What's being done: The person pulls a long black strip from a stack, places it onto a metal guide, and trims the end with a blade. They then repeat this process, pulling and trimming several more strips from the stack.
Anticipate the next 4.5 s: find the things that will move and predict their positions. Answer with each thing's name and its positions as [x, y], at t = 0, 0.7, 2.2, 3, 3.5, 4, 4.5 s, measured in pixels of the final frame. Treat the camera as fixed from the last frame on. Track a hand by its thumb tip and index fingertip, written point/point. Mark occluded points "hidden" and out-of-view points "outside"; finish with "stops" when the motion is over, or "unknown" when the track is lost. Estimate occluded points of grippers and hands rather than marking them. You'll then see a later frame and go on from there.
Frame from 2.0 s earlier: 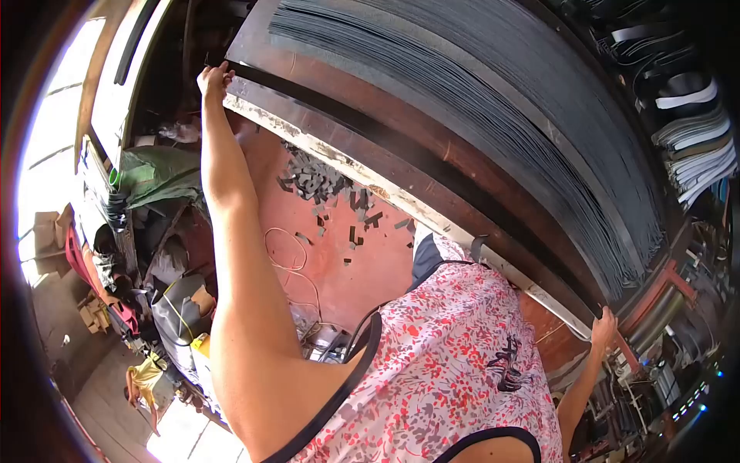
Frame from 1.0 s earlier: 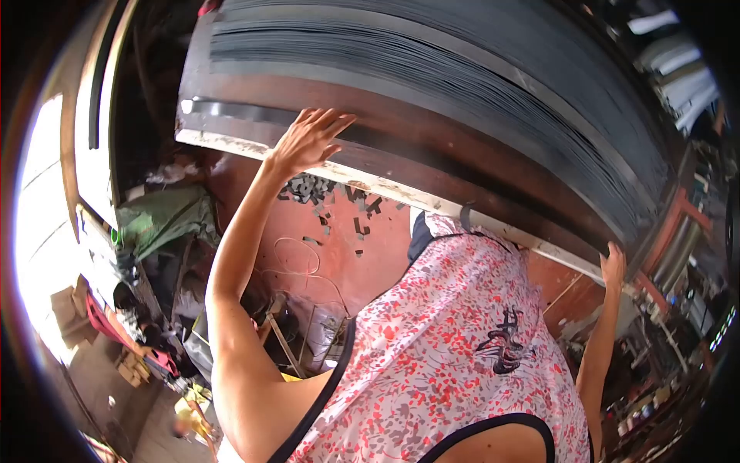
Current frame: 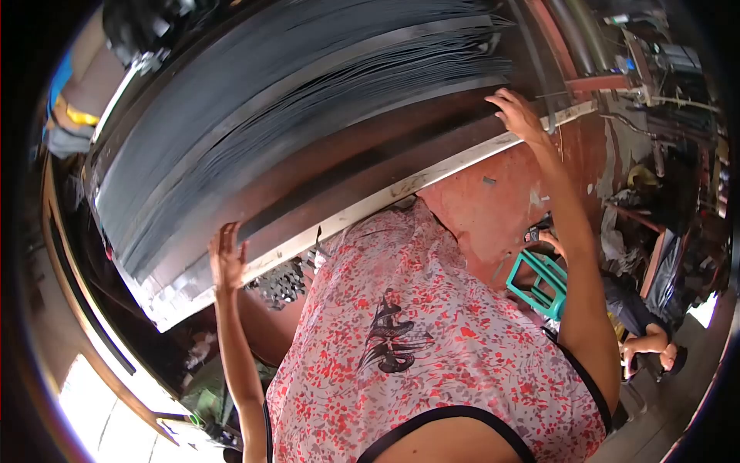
long black strip: [345, 169] [336, 149] [320, 154] [313, 156] [312, 157] [308, 158] [314, 157]
left hand: [244, 241]/[236, 222] [254, 202]/[250, 186] [251, 203]/[249, 187] [252, 202]/[249, 185] [262, 197]/[259, 180] [265, 193]/[264, 175] [286, 185]/[285, 165]
right hand: [498, 114]/[488, 98] [411, 122]/[411, 112] [415, 117]/[413, 109] [425, 118]/[412, 103] [437, 117]/[429, 100] [446, 112]/[434, 97] [430, 120]/[419, 104]

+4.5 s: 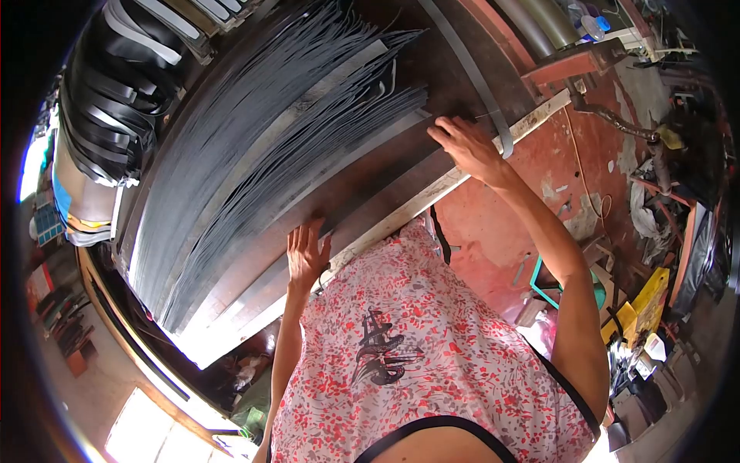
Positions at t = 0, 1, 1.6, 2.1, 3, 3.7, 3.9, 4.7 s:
long black strip: [343, 207] [368, 259] stops
long dull grey strip: [254, 147] [254, 147] [236, 203] [228, 215] [200, 244] [203, 245] [226, 234] [269, 158]
left hand: [325, 237]/[319, 219] [272, 158]/[262, 141] [262, 189]/[251, 168] [176, 309]/[171, 305] [160, 313]/[155, 311] [159, 315]/[158, 314] [158, 320]/[157, 319] [171, 271]/[167, 264]
right hand: [449, 145]/[434, 131] [375, 52]/[376, 36] [393, 27]/[396, 23] [423, 6]/[425, 1] [189, 179]/[210, 145] [174, 187]/[189, 169] [365, 32]/[370, 22] [453, 42]/[451, 36]

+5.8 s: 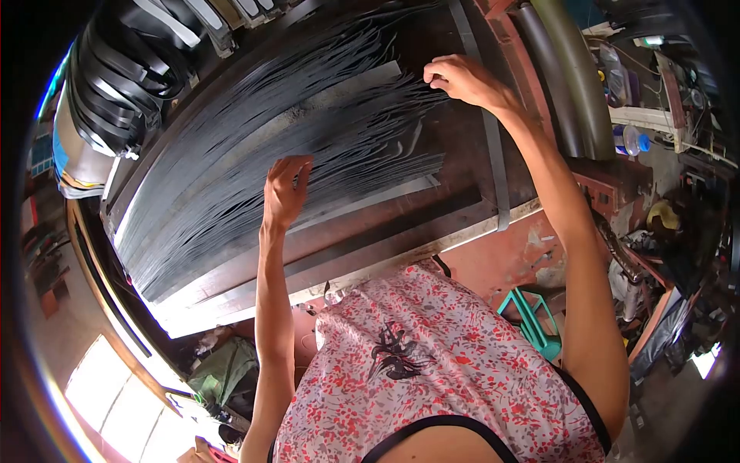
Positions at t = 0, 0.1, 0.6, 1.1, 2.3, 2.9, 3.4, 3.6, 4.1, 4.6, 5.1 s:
long black strip: hidden hidden hidden hidden [302, 67] hidden hidden hidden [175, 322] [200, 295] [199, 295]
left hand: [307, 166]/[310, 157] [304, 166]/[307, 157] [311, 164]/[313, 156] [304, 164]/[307, 156] [283, 84]/[273, 75] unknown
right hand: [433, 85]/[432, 81] [432, 86]/[433, 84] [428, 93]/[428, 88] [425, 96]/[429, 89] [293, 75]/[283, 67] [154, 209]/[151, 185] unknown

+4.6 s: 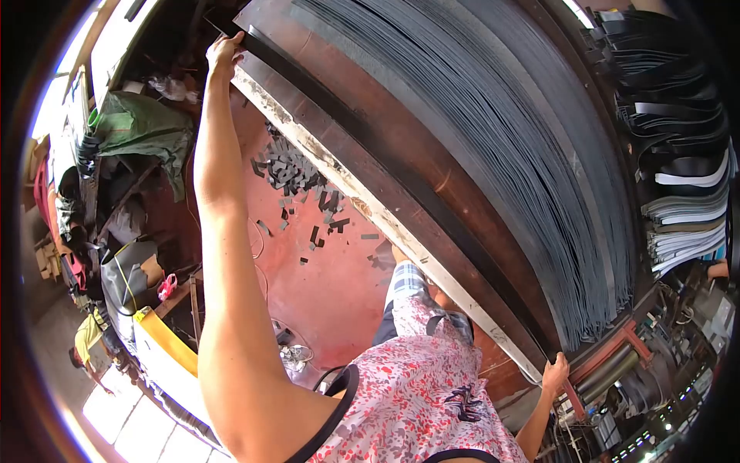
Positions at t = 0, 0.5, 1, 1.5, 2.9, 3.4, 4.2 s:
long black strip: [422, 192] [413, 184] [423, 192] [452, 222] [518, 305] [514, 297] [532, 315]
left hand: [244, 33]/[241, 37] [238, 46]/[254, 22] [260, 55]/[279, 43] [346, 138]/[378, 122] [453, 239]/[474, 233] [448, 234]/[470, 228] [502, 287]/[521, 287]
right hand: [549, 363]/[559, 353] [545, 352]/[555, 344] [545, 350]/[555, 341] [543, 349]/[555, 338] [549, 358]/[560, 348] [542, 354]/[552, 342] [546, 352]/[558, 347]

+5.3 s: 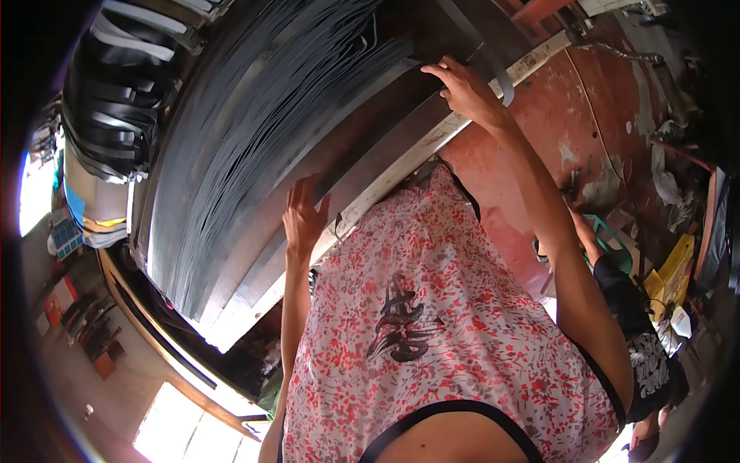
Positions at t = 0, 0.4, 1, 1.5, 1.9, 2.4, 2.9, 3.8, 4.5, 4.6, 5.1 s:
long black strip: [339, 168] [370, 131] [414, 94] [415, 93] [413, 89] [412, 89] [418, 83] [419, 84] [417, 80] [417, 80] [410, 82]
left hand: [325, 194]/[318, 175] [405, 104]/[413, 79] [404, 97]/[411, 83] [400, 97]/[408, 82] [403, 98]/[406, 79] [395, 99]/[396, 85] [404, 90]/[404, 77] [409, 87]/[406, 79] [404, 86]/[403, 76] stops
right hand: [444, 92]/[430, 74] [459, 94]/[457, 86] [442, 87]/[442, 82] [440, 87]/[440, 82] [440, 88]/[441, 82] [438, 87]/[438, 81] [431, 91]/[432, 78] [426, 95]/[429, 86] [421, 94]/[423, 86] [421, 94]/[423, 86] [416, 97]/[416, 89]

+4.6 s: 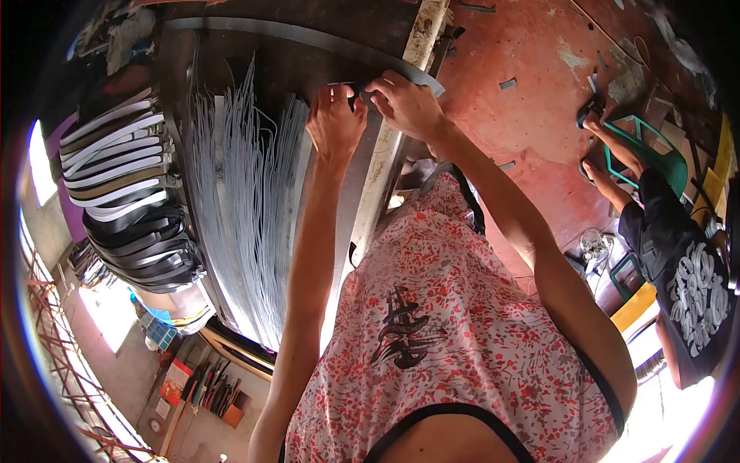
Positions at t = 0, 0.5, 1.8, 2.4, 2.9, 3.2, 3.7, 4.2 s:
long black strip: [356, 95] [352, 100] [313, 249] stops
left hand: [357, 100]/[349, 94] [356, 99]/[346, 94] [292, 180]/[269, 172] [283, 156]/[260, 148] [292, 187]/[272, 181] [295, 194]/[279, 189] [286, 189]/[273, 185] [253, 146]/[239, 138]
right hand: [375, 99]/[373, 90] [373, 103]/[369, 97] [285, 118]/[263, 119] [280, 63]/[267, 66] [286, 66]/[273, 69] [289, 66]/[275, 67] [279, 65]/[269, 67] [224, 94]/[216, 96]

